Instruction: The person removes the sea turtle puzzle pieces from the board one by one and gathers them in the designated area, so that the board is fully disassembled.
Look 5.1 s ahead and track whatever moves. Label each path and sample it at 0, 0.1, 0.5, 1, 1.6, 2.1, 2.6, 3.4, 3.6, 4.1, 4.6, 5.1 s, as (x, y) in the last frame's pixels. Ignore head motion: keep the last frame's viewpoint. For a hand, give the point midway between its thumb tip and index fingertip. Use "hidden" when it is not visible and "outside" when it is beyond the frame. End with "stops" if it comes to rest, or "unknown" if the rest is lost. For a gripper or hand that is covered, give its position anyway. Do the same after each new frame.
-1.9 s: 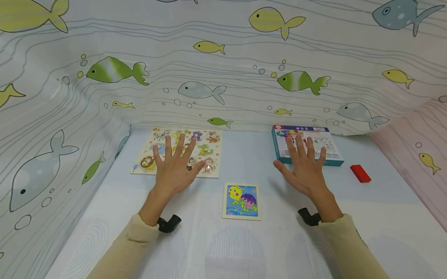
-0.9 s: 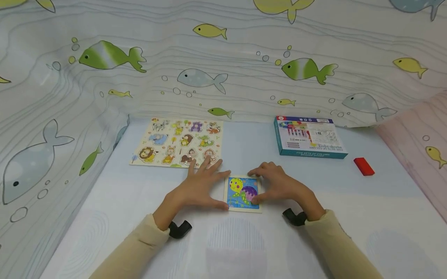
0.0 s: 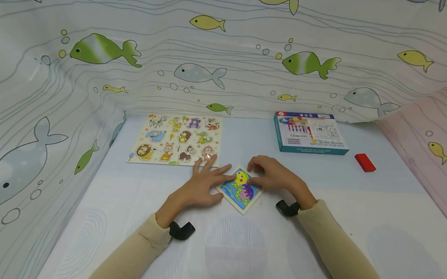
yellow and blue turtle face puzzle piece: (240, 176) (240, 176) (240, 176) (239, 177) (239, 175) (239, 174) (239, 172) (243, 151) (244, 151) (239, 142) (237, 139) (237, 139)
right hand: (245, 179) (242, 178) (238, 178) (237, 179) (238, 178) (237, 173) (235, 172) (239, 147) (239, 151) (234, 142) (233, 138) (239, 140)

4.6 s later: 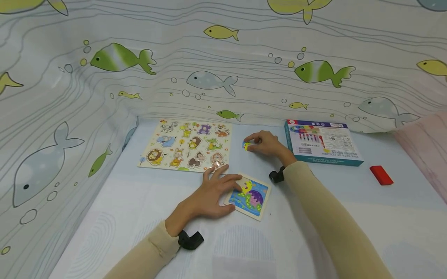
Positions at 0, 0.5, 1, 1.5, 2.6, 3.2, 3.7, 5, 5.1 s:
blue puzzle piece with yellow patch: (251, 186) (251, 186) (251, 186) (250, 182) (251, 183) (252, 183) (252, 182) (258, 149) (258, 148)
right hand: (242, 145) (249, 147) (247, 174) (242, 183) (248, 181) (246, 183) (246, 180) (255, 146) (255, 145)

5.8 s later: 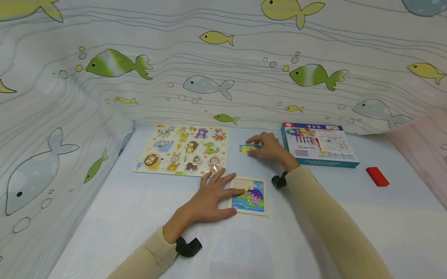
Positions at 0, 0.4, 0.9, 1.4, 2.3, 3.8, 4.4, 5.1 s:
blue corner puzzle piece with purple patch: (258, 186) (258, 186) (258, 186) (258, 186) (258, 186) (259, 185) (258, 184) (260, 175)
right hand: (244, 148) (240, 145) (246, 144) (252, 145) (254, 142) (253, 191) (251, 186) (256, 175)

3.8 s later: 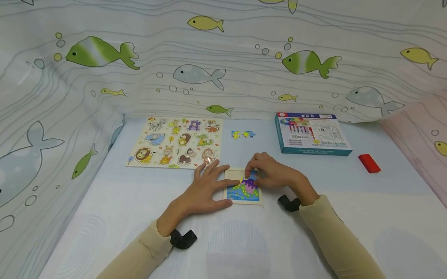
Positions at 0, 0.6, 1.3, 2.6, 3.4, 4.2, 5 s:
blue corner puzzle piece with purple patch: (253, 177) (252, 175) (254, 166) (261, 137) stops
right hand: (247, 182) (245, 178) (250, 166) (258, 138) (256, 134) (232, 183) (232, 186)

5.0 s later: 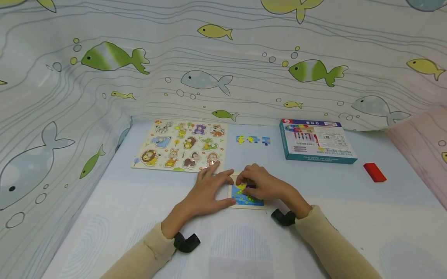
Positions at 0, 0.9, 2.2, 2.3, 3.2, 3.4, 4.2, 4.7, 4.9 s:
blue puzzle piece with green flipper: (238, 190) (239, 189) (239, 186) (240, 181) (244, 154) (243, 154) stops
right hand: (236, 190) (234, 190) (233, 188) (236, 183) (239, 156) (238, 156) (238, 150) (244, 166) (248, 171)

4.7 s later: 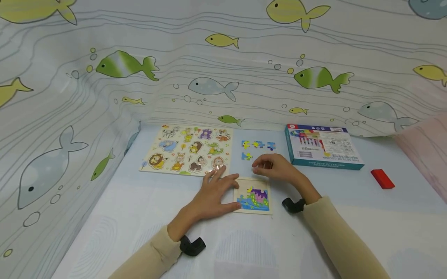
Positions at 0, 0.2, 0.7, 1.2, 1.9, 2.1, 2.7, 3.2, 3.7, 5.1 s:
purple, green and yellow puzzle piece: (253, 194) (253, 194) (253, 194) (253, 194) (253, 193) (253, 193) (254, 191) (253, 191) (253, 191) (262, 169)
right hand: (250, 170) (254, 175) (249, 161) (243, 155) (251, 193) (249, 193) (250, 192) (249, 192) (247, 194) (257, 169)

